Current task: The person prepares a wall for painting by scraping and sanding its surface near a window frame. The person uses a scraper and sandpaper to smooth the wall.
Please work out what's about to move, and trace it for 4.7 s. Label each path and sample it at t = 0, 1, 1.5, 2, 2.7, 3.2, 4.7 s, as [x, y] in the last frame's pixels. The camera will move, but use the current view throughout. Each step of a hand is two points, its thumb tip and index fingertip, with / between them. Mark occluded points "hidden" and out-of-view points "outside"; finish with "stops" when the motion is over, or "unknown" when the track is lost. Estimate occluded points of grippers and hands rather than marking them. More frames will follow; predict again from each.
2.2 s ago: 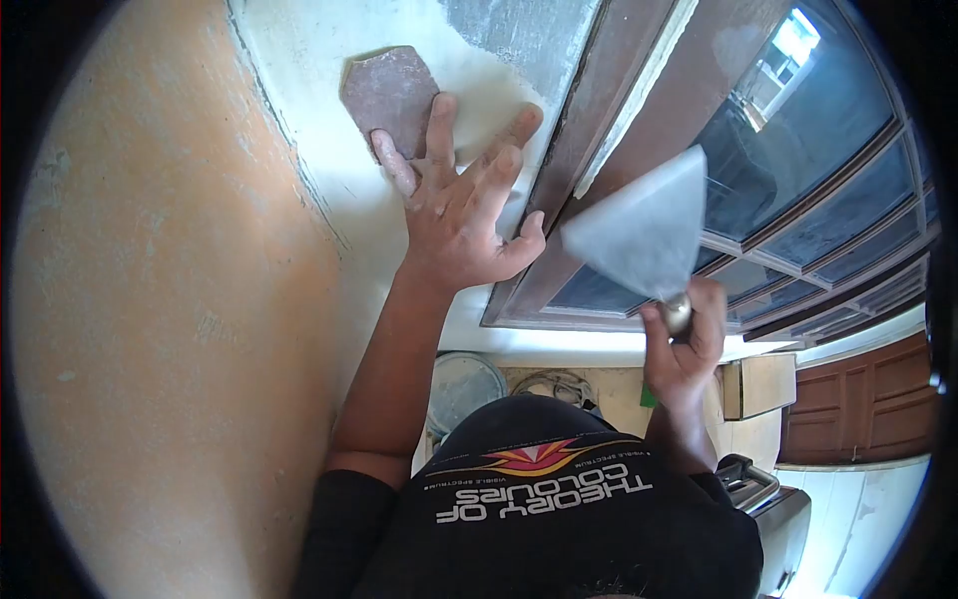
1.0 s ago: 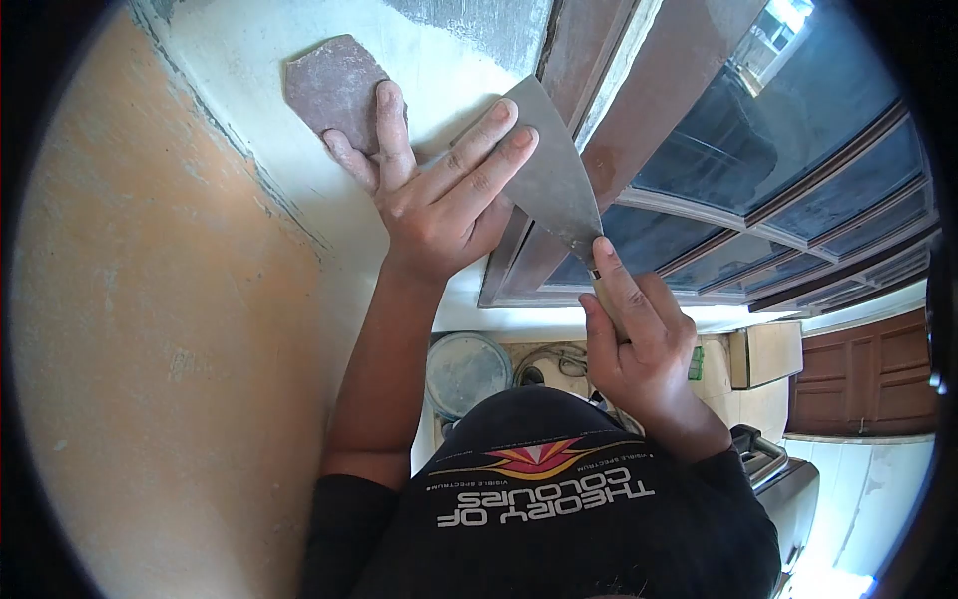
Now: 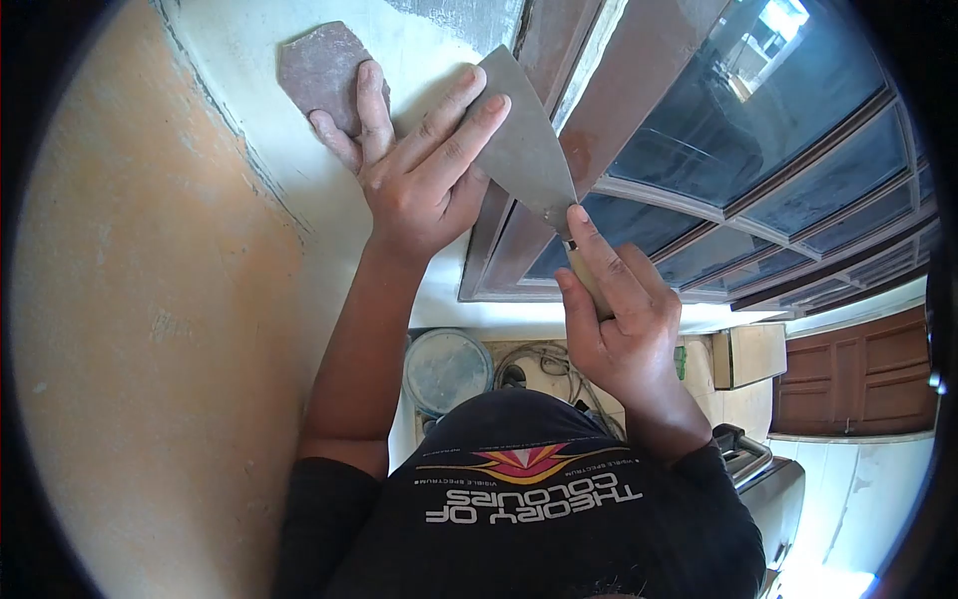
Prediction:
metal scraper with wooden handle: [536, 169] [543, 173] [537, 169] [540, 190] [526, 181] [522, 182] [536, 189]

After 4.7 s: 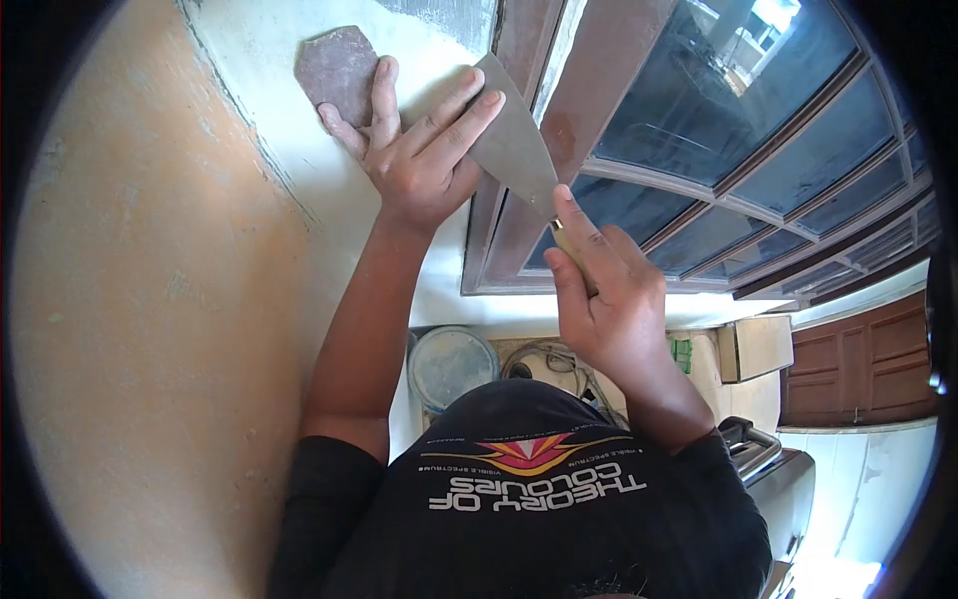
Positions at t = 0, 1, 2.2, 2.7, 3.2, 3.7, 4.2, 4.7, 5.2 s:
metal scraper with wooden handle: [521, 163] [587, 280] [580, 291] [543, 295] [537, 305] [543, 306] [492, 292] [490, 342] [501, 358]
reddish-brown sandpaper piece: [338, 76] [327, 97] outside outside [407, 79] [416, 192] [418, 293] [430, 326] [456, 325]
left hand: [466, 128]/[493, 101] [359, 103]/[300, 68] [586, 35]/outside [556, 98]/outside [470, 132]/[438, 74] [378, 228]/[389, 203] [390, 317]/[400, 304] [397, 337]/[407, 326] [444, 335]/[447, 325]
right hand: [564, 259]/[566, 194] [639, 334]/[635, 300] [634, 320]/[618, 293] [604, 329]/[586, 301] [588, 347]/[579, 315] [589, 352]/[586, 313] [547, 329]/[535, 295] [548, 353]/[534, 326] [561, 370]/[545, 344]

